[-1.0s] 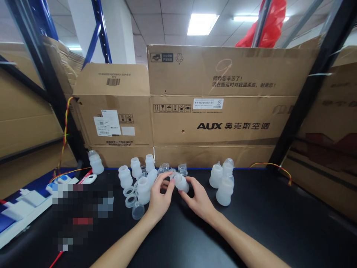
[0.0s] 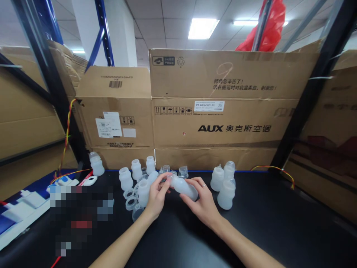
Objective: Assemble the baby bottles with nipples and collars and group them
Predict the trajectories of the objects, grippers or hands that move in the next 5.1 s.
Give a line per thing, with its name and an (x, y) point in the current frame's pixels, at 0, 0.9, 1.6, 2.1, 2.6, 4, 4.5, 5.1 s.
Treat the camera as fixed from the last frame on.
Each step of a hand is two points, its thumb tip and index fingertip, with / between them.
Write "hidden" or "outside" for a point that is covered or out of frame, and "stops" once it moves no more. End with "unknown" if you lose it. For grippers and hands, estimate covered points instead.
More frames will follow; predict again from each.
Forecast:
frosted baby bottle: (186, 189) (188, 191) (191, 196) (185, 192) (183, 197) (172, 199) (170, 193) (175, 198)
collar with nipple: (173, 181) (174, 184) (175, 186) (175, 184) (174, 183) (173, 185) (173, 185) (181, 193)
clear bottle cap: (183, 173) (183, 173) (183, 173) (183, 173) (183, 173) (183, 173) (185, 185) (191, 189)
left hand: (171, 179)/(173, 176) (175, 181)/(175, 175) (179, 186)/(177, 178) (175, 181)/(177, 180) (178, 183)/(175, 174) (182, 189)/(177, 190) (180, 190)/(174, 193) (180, 199)/(180, 196)
right hand: (185, 194)/(185, 182) (183, 194)/(183, 183) (188, 186)/(183, 185) (185, 199)/(178, 196) (189, 184)/(184, 183) (184, 187)/(182, 177) (185, 191)/(183, 181) (190, 189)/(183, 178)

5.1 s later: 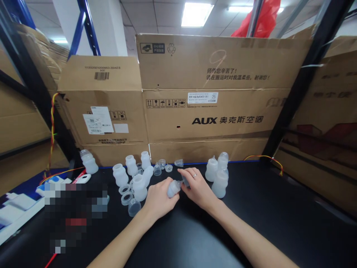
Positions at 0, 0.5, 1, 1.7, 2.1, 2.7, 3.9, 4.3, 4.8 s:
frosted baby bottle: (171, 191) (174, 194) (178, 199) (239, 149) (240, 174) (235, 176) stops
collar with nipple: (176, 186) (179, 189) (184, 193) (260, 153) (247, 160) hidden hidden (239, 167) (239, 167)
clear bottle cap: (185, 182) (182, 187) (185, 192) (267, 154) (249, 157) hidden hidden (240, 163) (240, 163)
clear bottle cap: (179, 163) (179, 163) (179, 163) (179, 163) (179, 163) (179, 163) (198, 144) (212, 152) (213, 160)
left hand: (175, 192)/(174, 189) (178, 197)/(178, 191) (186, 200)/(184, 196) (182, 198)/(184, 184) (180, 194)/(181, 188) stops
right hand: (185, 182)/(178, 172) (185, 197)/(178, 176) (178, 191)/(179, 190) (276, 146)/(278, 153) (242, 152)/(247, 152) (234, 158)/(235, 158) (199, 146)/(197, 139) (217, 154)/(213, 148) (217, 162)/(210, 158)

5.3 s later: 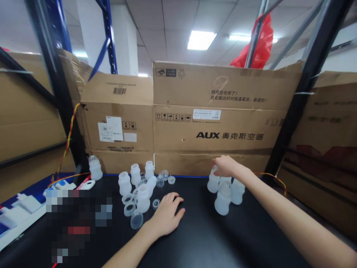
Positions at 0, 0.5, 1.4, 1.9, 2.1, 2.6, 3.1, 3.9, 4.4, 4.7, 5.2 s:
translucent collar ring: (171, 179) (171, 179) (182, 196) (183, 195) (182, 194) (186, 200) (188, 206) (187, 204) (186, 197) (186, 196) (190, 201)
clear silicone nipple: hidden hidden (184, 197) (192, 189) (189, 192) (188, 199) (189, 205) (187, 203) (186, 197) (186, 196) (190, 201)
left hand: (183, 209)/(185, 201) (183, 209)/(185, 201) (183, 204)/(183, 196) (182, 201)/(184, 189) (182, 201)/(184, 188) (185, 206)/(190, 194) (185, 210)/(194, 196) (186, 208)/(193, 197) (186, 203)/(190, 190) (186, 202)/(189, 189) (186, 206)/(193, 193)

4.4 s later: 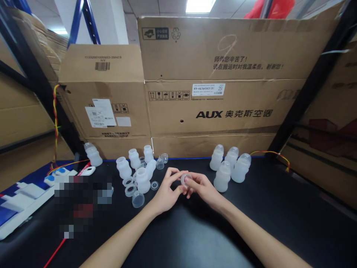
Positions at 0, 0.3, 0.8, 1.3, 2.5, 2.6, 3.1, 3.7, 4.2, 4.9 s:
translucent collar ring: (185, 180) (185, 179) (189, 183) (187, 180) (188, 173) (187, 174) (186, 175) (190, 172) (188, 178) (188, 182)
clear silicone nipple: (185, 180) (185, 179) (189, 183) (187, 179) (184, 173) (184, 174) (183, 174) (188, 169) (188, 176) (190, 177)
frosted baby bottle: (143, 181) (143, 181) (143, 181) (143, 181) (149, 170) (153, 170) (163, 180) (175, 196) (177, 198) (184, 201)
left hand: (185, 185)/(188, 173) (184, 185)/(187, 172) (185, 188)/(192, 176) (184, 185)/(189, 172) (155, 163)/(153, 167) (158, 164)/(157, 170) (170, 175)/(169, 179) (178, 190)/(181, 197) (175, 194)/(177, 188) (185, 185)/(195, 185)
right hand: (185, 180)/(180, 183) (184, 180)/(184, 178) (186, 182)/(190, 182) (185, 179)/(185, 176) (188, 174)/(191, 167) (187, 175)/(189, 168) (186, 176)/(188, 168) (191, 175)/(195, 165) (189, 184)/(193, 170) (192, 185)/(193, 171)

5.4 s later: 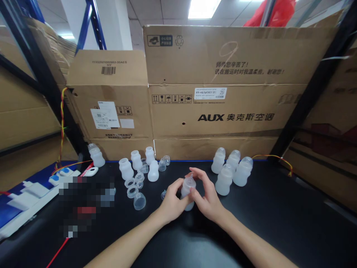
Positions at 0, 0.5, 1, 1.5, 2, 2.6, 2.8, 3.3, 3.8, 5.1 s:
translucent collar ring: (189, 185) (187, 184) (179, 176) (186, 183) (188, 185) (188, 186) (190, 187) (187, 185) (188, 185) (186, 182)
clear silicone nipple: (190, 181) (188, 181) (179, 171) (187, 179) (190, 182) (192, 184) (193, 185) (190, 182) (193, 182) (187, 178)
frosted baby bottle: (187, 199) (186, 198) (179, 187) (185, 195) (185, 195) (182, 191) (182, 192) (180, 189) (180, 189) (185, 193)
left hand: (196, 193)/(193, 189) (194, 192)/(191, 184) (186, 182)/(183, 177) (191, 191)/(190, 184) (192, 194)/(192, 186) (193, 193)/(193, 184) (195, 196)/(195, 184) (191, 192)/(192, 180) (194, 193)/(192, 182) (167, 173)/(166, 165)
right hand: (192, 188)/(191, 170) (185, 186)/(184, 177) (188, 183)/(186, 176) (189, 187)/(188, 168) (191, 188)/(187, 169) (190, 185)/(189, 169) (190, 186)/(190, 169) (192, 183)/(187, 171) (190, 184)/(189, 180) (184, 193)/(185, 174)

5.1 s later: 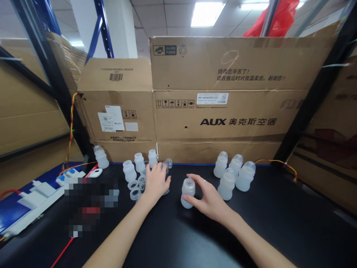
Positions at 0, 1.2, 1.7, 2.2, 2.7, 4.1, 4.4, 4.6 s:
frosted baby bottle: (245, 178) (245, 178) (245, 178) (245, 178) (245, 178) (244, 177) (241, 172) (239, 169)
collar with nipple: (249, 169) (249, 169) (249, 169) (249, 169) (249, 169) (247, 167) (243, 164) (240, 163)
clear bottle cap: (250, 165) (250, 165) (250, 165) (250, 165) (250, 165) (248, 164) (244, 161) (241, 159)
translucent collar ring: (189, 185) (183, 180) (185, 182) (185, 185) (182, 185) (212, 172) (219, 169) (220, 163)
clear silicone nipple: (190, 181) (178, 176) (180, 180) (179, 180) (178, 181) (212, 169) (220, 165) (221, 159)
frosted baby bottle: (187, 197) (194, 186) (195, 188) (196, 189) (195, 201) (212, 181) (219, 177) (220, 171)
clear bottle cap: (165, 169) (179, 175) (180, 179) (182, 183) (180, 180) (217, 168) (225, 165) (225, 159)
baby bottle with nipple: (220, 166) (220, 166) (220, 166) (220, 166) (220, 166) (220, 166) (223, 160) (219, 157)
capped baby bottle: (236, 165) (236, 165) (236, 165) (236, 165) (236, 165) (236, 165) (238, 160) (232, 157)
capped baby bottle: (226, 185) (226, 185) (226, 185) (226, 185) (226, 185) (227, 182) (233, 180) (232, 176)
left hand: (170, 176)/(169, 168) (180, 178)/(178, 170) (184, 181)/(182, 178) (182, 178)/(181, 190) (186, 183)/(187, 183) (230, 195)/(200, 164) (237, 190)/(205, 162) (239, 185)/(210, 159)
right hand: (186, 196)/(188, 177) (189, 193)/(190, 174) (193, 189)/(189, 179) (193, 191)/(189, 174) (188, 195)/(183, 180) (264, 158)/(245, 159) unknown

